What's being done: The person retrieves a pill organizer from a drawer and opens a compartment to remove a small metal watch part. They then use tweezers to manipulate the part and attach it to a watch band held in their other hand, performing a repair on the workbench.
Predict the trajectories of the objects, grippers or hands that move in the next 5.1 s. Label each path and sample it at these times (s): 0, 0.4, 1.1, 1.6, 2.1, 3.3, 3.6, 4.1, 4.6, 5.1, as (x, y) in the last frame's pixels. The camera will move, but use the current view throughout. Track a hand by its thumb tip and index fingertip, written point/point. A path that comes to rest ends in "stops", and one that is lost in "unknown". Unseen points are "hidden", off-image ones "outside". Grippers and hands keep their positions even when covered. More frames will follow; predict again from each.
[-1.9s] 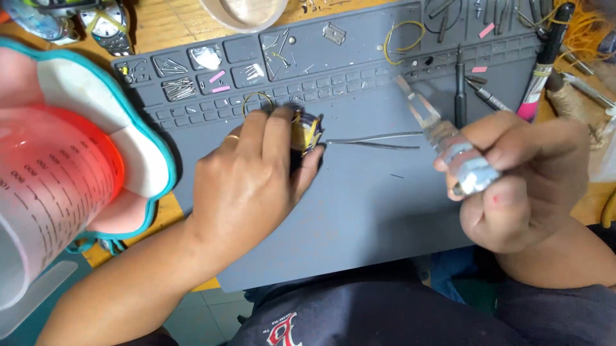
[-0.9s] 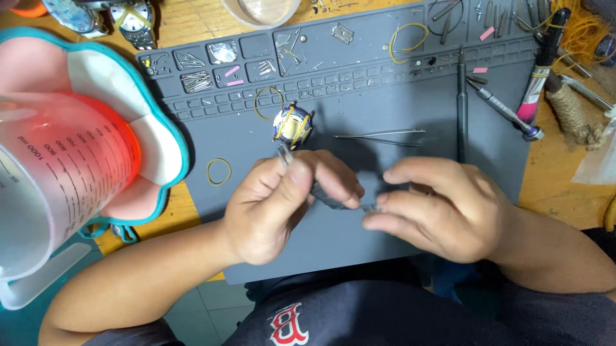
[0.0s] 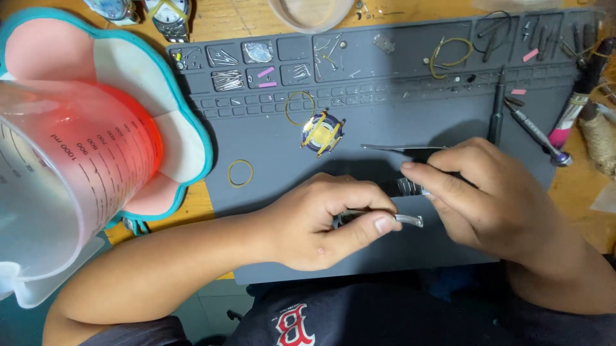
silver metal watch band with empty case and clasp: (385, 197) (374, 196) (388, 193) (395, 191) (411, 186) (394, 205) (384, 213) (374, 221) (372, 231) (373, 230)
metal tweezers: (406, 149) (406, 149) (453, 166) (459, 166) (455, 179) (501, 166) (364, 64) (352, 47) (335, 56) (402, 60)
left hand: (388, 224)/(396, 229) (384, 211)/(367, 223) (386, 214)/(371, 223) (396, 215)/(378, 224) (409, 214)/(391, 223) (391, 217)/(371, 222) (382, 224)/(361, 224) (378, 226)/(354, 227) (377, 238)/(358, 236) (379, 235)/(358, 236)
right hand: (432, 187)/(410, 169) (408, 203)/(397, 191) (445, 157)/(445, 141) (453, 152)/(463, 146) (477, 152)/(481, 161) (458, 156)/(480, 137) (351, 73)/(346, 62) (332, 65)/(347, 82) (325, 72)/(336, 80) (405, 54)/(411, 75)

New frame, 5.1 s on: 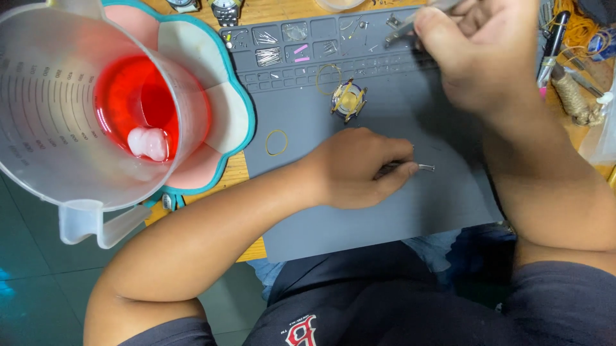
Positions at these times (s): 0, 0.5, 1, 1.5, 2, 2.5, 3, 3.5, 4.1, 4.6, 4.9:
silver metal watch band with empty case and clasp: (406, 167) (417, 143) (426, 134) (430, 135) (442, 128) (441, 126) (424, 135) (423, 150) (452, 144) (440, 140) (444, 142)
metal tweezers: (416, 21) (485, 109) (510, 88) (507, 90) (504, 81) (479, 87) stops
left hand: (413, 168)/(392, 178) (414, 133)/(407, 155) (415, 118)/(402, 140) (415, 132)/(404, 153) (412, 111)/(406, 128) (407, 94)/(410, 110) (418, 118)/(416, 138) (414, 130)/(403, 153) (440, 144)/(438, 154) (432, 137)/(438, 140) (434, 138)/(437, 147)
right hand: (417, 16)/(425, 31) (430, 125)/(446, 119) (485, 120)/(492, 102) (468, 148)/(469, 141) (473, 135)/(465, 148) (455, 143)/(465, 145) (413, 161)/(403, 147) (444, 160)/(449, 141) (457, 155)/(489, 128) (444, 146)/(469, 128) (441, 152)/(465, 133)

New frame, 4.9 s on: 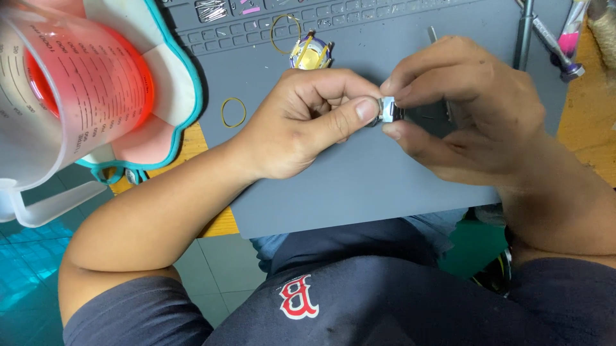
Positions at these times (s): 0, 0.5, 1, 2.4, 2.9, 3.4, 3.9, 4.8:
silver metal watch band with empty case and clasp: (386, 110) (385, 106) (384, 110) (383, 102) (384, 101) (383, 100) (386, 104) (387, 130)
left hand: (371, 106)/(383, 117) (374, 113)/(380, 122) (374, 114)/(376, 123) (372, 106)/(385, 112) (371, 104)/(380, 114) (370, 104)/(374, 109) (376, 108)/(376, 119) (379, 136)/(388, 121)
right hand: (384, 122)/(407, 98) (394, 121)/(425, 85) (390, 120)/(426, 91) (389, 110)/(414, 86) (391, 110)/(417, 86) (393, 115)/(423, 86) (394, 117)/(421, 89) (392, 139)/(425, 134)

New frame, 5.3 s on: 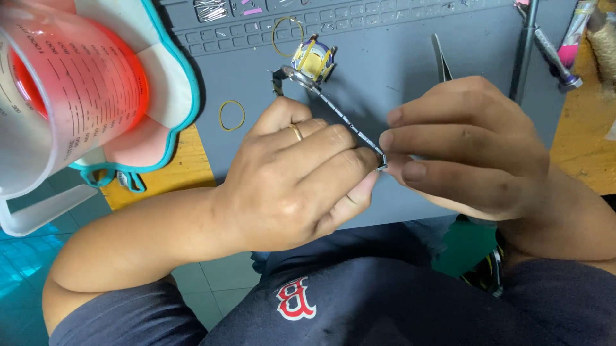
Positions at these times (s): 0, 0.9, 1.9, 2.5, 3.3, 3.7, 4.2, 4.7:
silver metal watch band with empty case and clasp: (337, 113) (397, 129) (401, 139) (387, 140) (374, 126) (379, 133) (378, 133) (386, 142)
thin metal watch pin: hidden (455, 122) hidden (421, 166) (378, 139) (384, 145) (386, 144) (393, 156)
left hand: (376, 164)/(365, 162) (379, 130)/(380, 132) (388, 124)/(384, 131) (376, 133)/(376, 134) (362, 127)/(367, 130) (367, 135)/(372, 139) (368, 137)/(372, 140) (378, 150)/(380, 152)
right hand: (390, 160)/(405, 169) (505, 87)/(501, 87) (496, 116)/(469, 132) (419, 167)/(447, 177) (377, 138)/(393, 151) (378, 142)/(396, 158) (380, 136)/(399, 154) (390, 153)/(407, 167)

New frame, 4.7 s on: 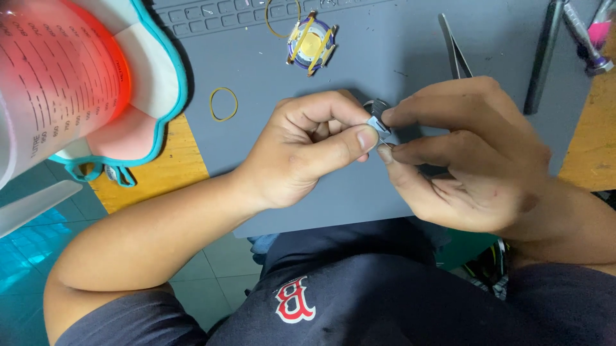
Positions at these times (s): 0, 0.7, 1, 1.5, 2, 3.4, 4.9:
silver metal watch band with empty case and clasp: (380, 127) (378, 134) (376, 134) (384, 129) (383, 126) (376, 136) (367, 131)
left hand: (371, 136)/(373, 138) (365, 137)/(368, 142) (365, 138)/(368, 146) (365, 140)/(377, 140) (368, 136)/(380, 136) (363, 140)/(369, 147) (358, 137)/(362, 145)
right hand: (384, 140)/(402, 155) (374, 143)/(390, 157) (369, 146)/(390, 154) (380, 151)/(399, 147) (388, 143)/(396, 144) (392, 141)/(396, 150) (386, 137)/(391, 148)

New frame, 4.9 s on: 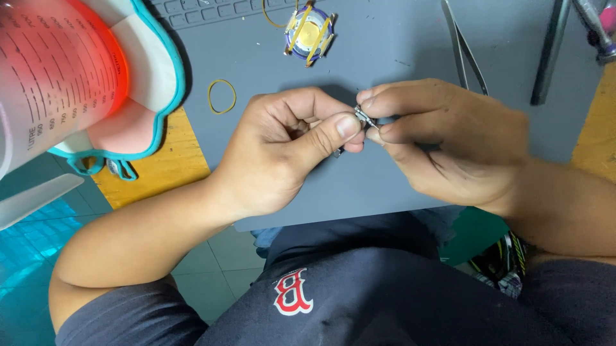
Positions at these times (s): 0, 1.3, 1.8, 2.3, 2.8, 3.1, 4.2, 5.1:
silver metal watch band with empty case and clasp: (362, 118) (364, 119) (363, 121) (362, 122) (362, 122) (365, 123) (376, 147) (378, 156)
left hand: (352, 124)/(357, 133) (356, 123)/(357, 135) (354, 123)/(358, 134) (354, 124)/(357, 135) (357, 129)/(357, 140) (358, 132)/(361, 140) (366, 154)/(368, 155) (369, 163)/(368, 157)
right hand: (382, 124)/(387, 135) (386, 135)/(389, 139) (383, 133)/(387, 139) (380, 135)/(388, 141) (376, 134)/(385, 137) (379, 135)/(388, 141) (384, 156)/(395, 150) (381, 170)/(389, 140)

